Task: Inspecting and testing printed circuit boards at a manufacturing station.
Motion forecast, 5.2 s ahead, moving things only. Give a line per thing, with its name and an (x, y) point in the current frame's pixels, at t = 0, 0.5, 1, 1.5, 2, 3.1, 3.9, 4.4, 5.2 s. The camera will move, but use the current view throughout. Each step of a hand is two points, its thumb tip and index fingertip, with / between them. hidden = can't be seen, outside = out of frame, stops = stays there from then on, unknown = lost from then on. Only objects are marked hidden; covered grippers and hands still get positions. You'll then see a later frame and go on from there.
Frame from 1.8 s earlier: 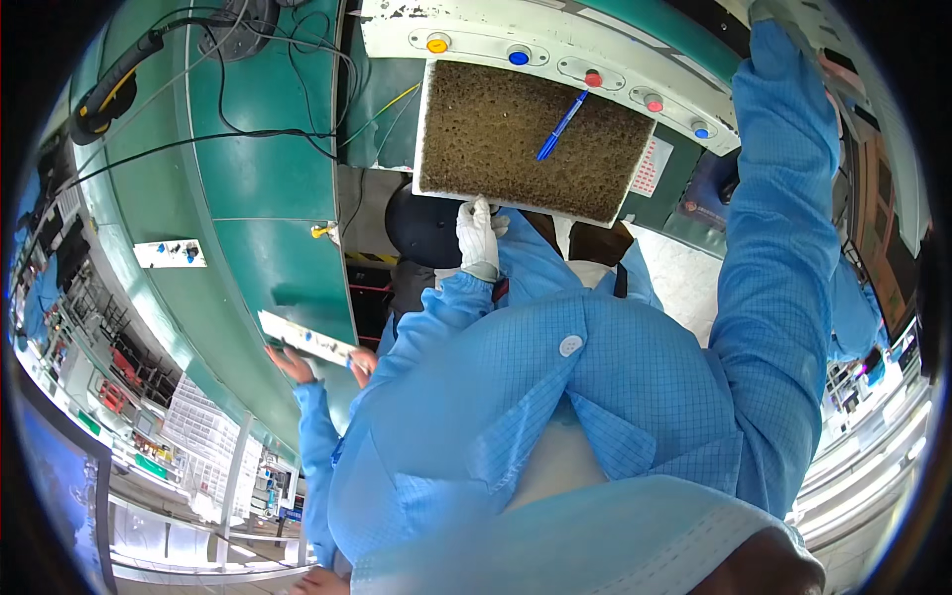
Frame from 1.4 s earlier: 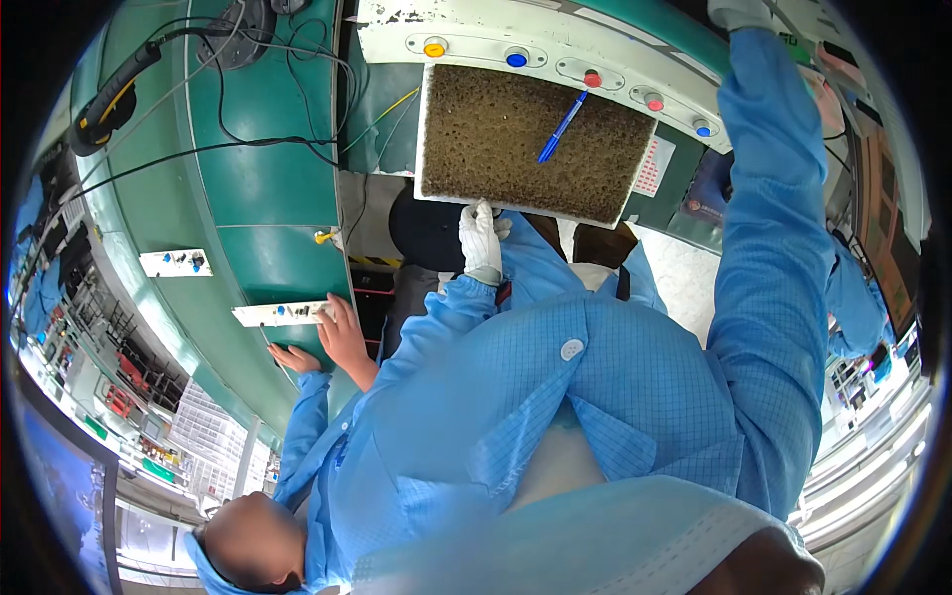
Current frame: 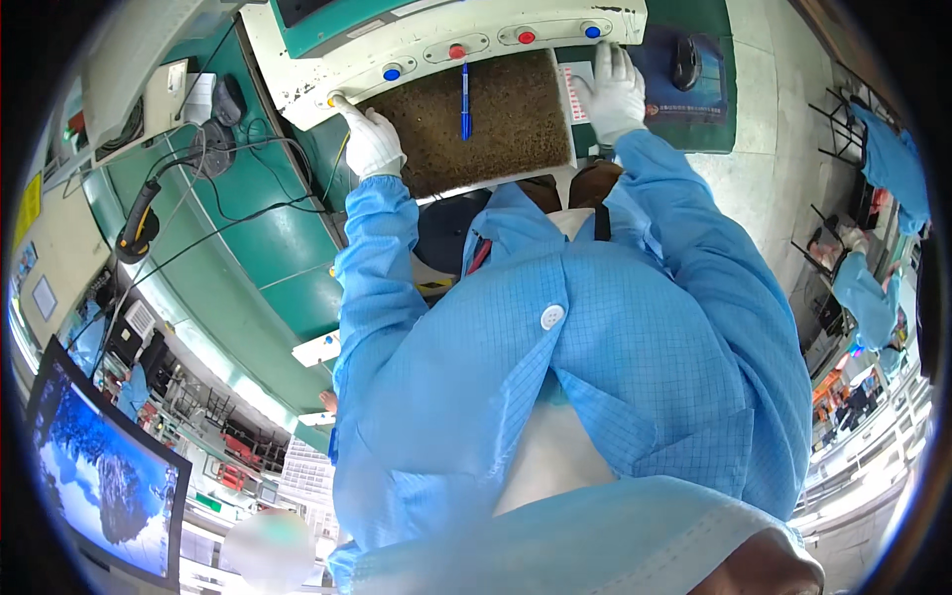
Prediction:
green and cream circuit board: (317, 350) (317, 350) (317, 350) (317, 350) (317, 350) (317, 350) (317, 350) (334, 332) (343, 315)
left hand: (376, 113)/(336, 97) (368, 108)/(336, 92) (360, 111)/(327, 89) (361, 104)/(336, 83) (467, 220)/(451, 199) (585, 300)/(572, 286) (556, 302)/(544, 294) (325, 305)/(309, 320) (344, 327)/(337, 279)
right hand: (572, 77)/(602, 40) (582, 70)/(592, 42) (583, 70)/(588, 23) (582, 69)/(585, 20) (464, 211)/(454, 227) (568, 308)/(555, 293) (554, 304)/(543, 295) (531, 216)/(527, 177) (475, 209)/(459, 174)

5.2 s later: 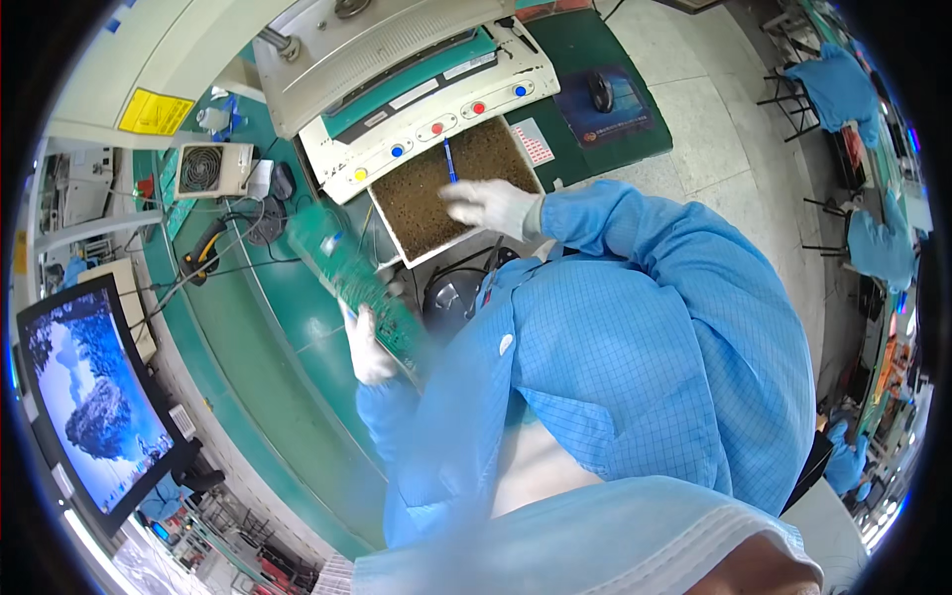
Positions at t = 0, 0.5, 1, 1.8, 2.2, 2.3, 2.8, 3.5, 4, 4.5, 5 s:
green and cream circuit board: (357, 289) (421, 251) (429, 243) (337, 336) (334, 382) stops
left hand: (358, 306)/(358, 282) (384, 234)/(416, 225) (380, 234)/(441, 222) (349, 352)/(354, 349) (364, 348)/(369, 351) (372, 307)/(380, 305) (536, 181)/(530, 165) (586, 161)/(578, 145) stops
right hand: (455, 207)/(445, 194) (538, 124)/(504, 99) (497, 128)/(480, 130) (463, 224)/(463, 230) (520, 202)/(518, 197) (543, 187)/(543, 182) (581, 111)/(603, 84) (581, 110)/(591, 83) (586, 109)/(588, 87) stops

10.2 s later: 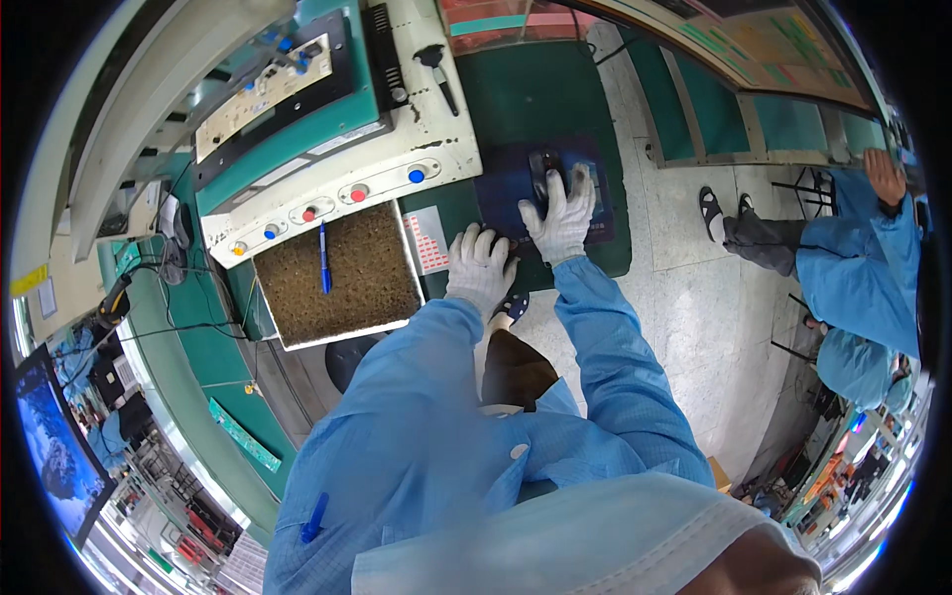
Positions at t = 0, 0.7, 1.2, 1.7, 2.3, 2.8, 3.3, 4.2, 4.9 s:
green and cream circuit board: (262, 95) (262, 95) (291, 88) (279, 96) (267, 112) (263, 221) (265, 316) (333, 419) (351, 412)
left hand: (513, 261)/(505, 240) (343, 166)/(336, 151) (268, 92)/(249, 77) (247, 95)/(233, 82) (232, 135)/(228, 125) (271, 247)/(267, 245) (360, 410)/(333, 344) (321, 403)/(314, 432) (294, 443)/(324, 382)
right hand: (521, 203)/(554, 171) (528, 229)/(564, 211) (526, 235)/(559, 220) (525, 234)/(555, 219) (529, 230)/(560, 216) (442, 204)/(391, 202) (589, 404)/(634, 313) (698, 456)/(691, 422) (640, 401)/(708, 445)

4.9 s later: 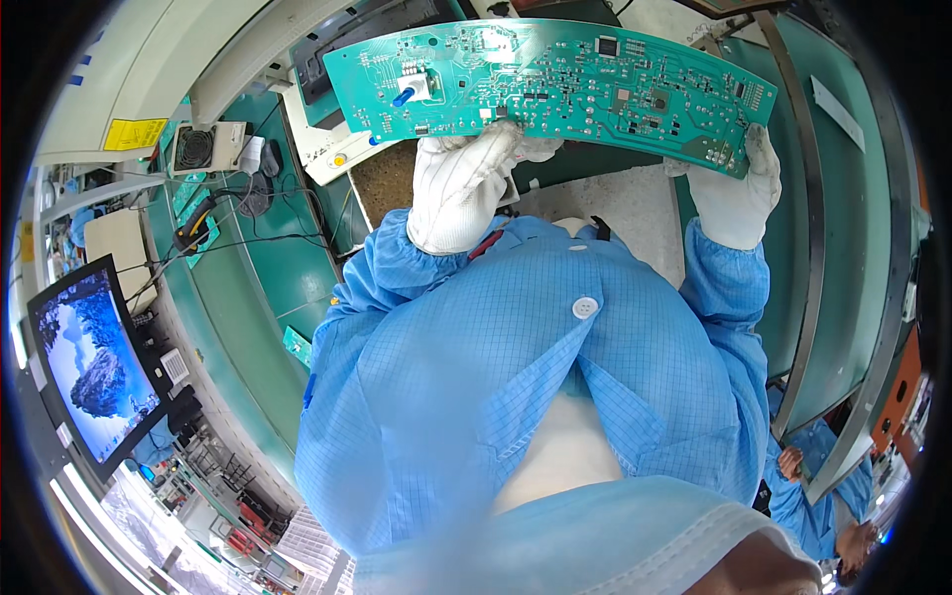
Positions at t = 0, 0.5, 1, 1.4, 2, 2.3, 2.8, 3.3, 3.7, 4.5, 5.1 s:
green and cream circuit board: (553, 82) (556, 81) (547, 82) (533, 83) (502, 73) (485, 70) (457, 101) (427, 105) (413, 97) (442, 91) (504, 33)
left hand: (498, 128)/(506, 119) (500, 115)/(510, 126) (496, 122)/(504, 153) (459, 117)/(467, 127) (401, 108)/(421, 107) (395, 97)/(417, 88) (364, 78)/(361, 92) (355, 91)/(358, 88) (358, 86)/(358, 70) (369, 71)/(381, 49) (296, 75)/(365, 25)
right hand: (691, 133)/(724, 103) (696, 136)/(730, 104) (694, 135)/(717, 102) (671, 124)/(693, 94) (626, 128)/(653, 92) (634, 125)/(648, 83) (628, 116)/(651, 70) (603, 104)/(617, 63) (606, 83)/(619, 42) (623, 78)/(643, 44) (669, 89)/(664, 80)

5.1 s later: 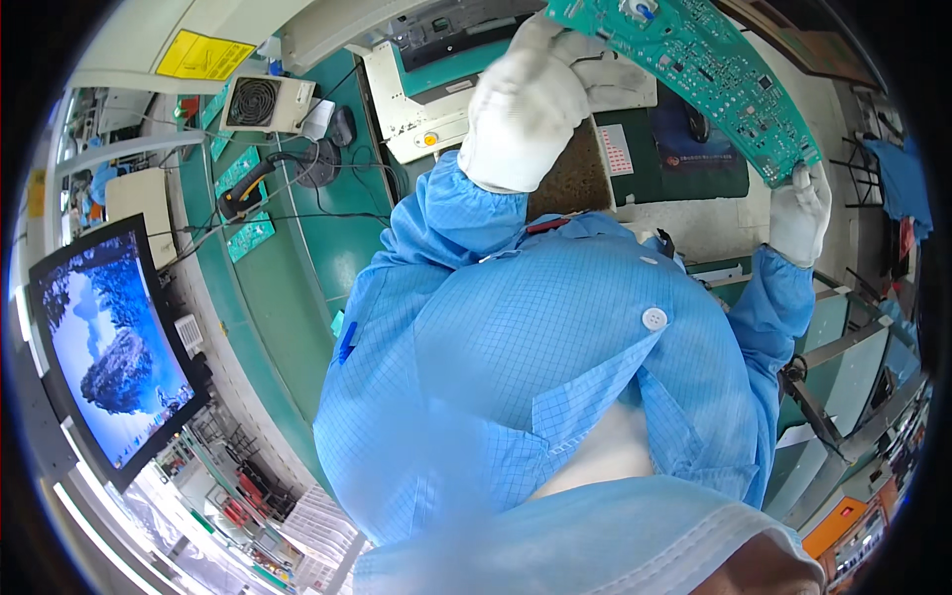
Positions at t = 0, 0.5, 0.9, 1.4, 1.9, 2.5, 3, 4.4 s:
green and cream circuit board: (702, 71) (718, 99) (718, 99) (678, 70) (653, 80) (729, 66) (724, 62) (749, 78)
left hand: (512, 32)/(590, 9) (548, 82)/(538, 19) (550, 87)/(539, 26) (619, 115)/(625, 80) (642, 32)/outside (536, 105)/(509, 24) (537, 101)/outside (543, 93)/(497, 0)
right hand: (798, 157)/(789, 143) (817, 193)/(838, 183) (820, 193)/(839, 180) (781, 172)/(808, 159) (790, 142)/(750, 108) (897, 155)/(877, 109) (869, 142)/(876, 114) (878, 190)/(888, 148)

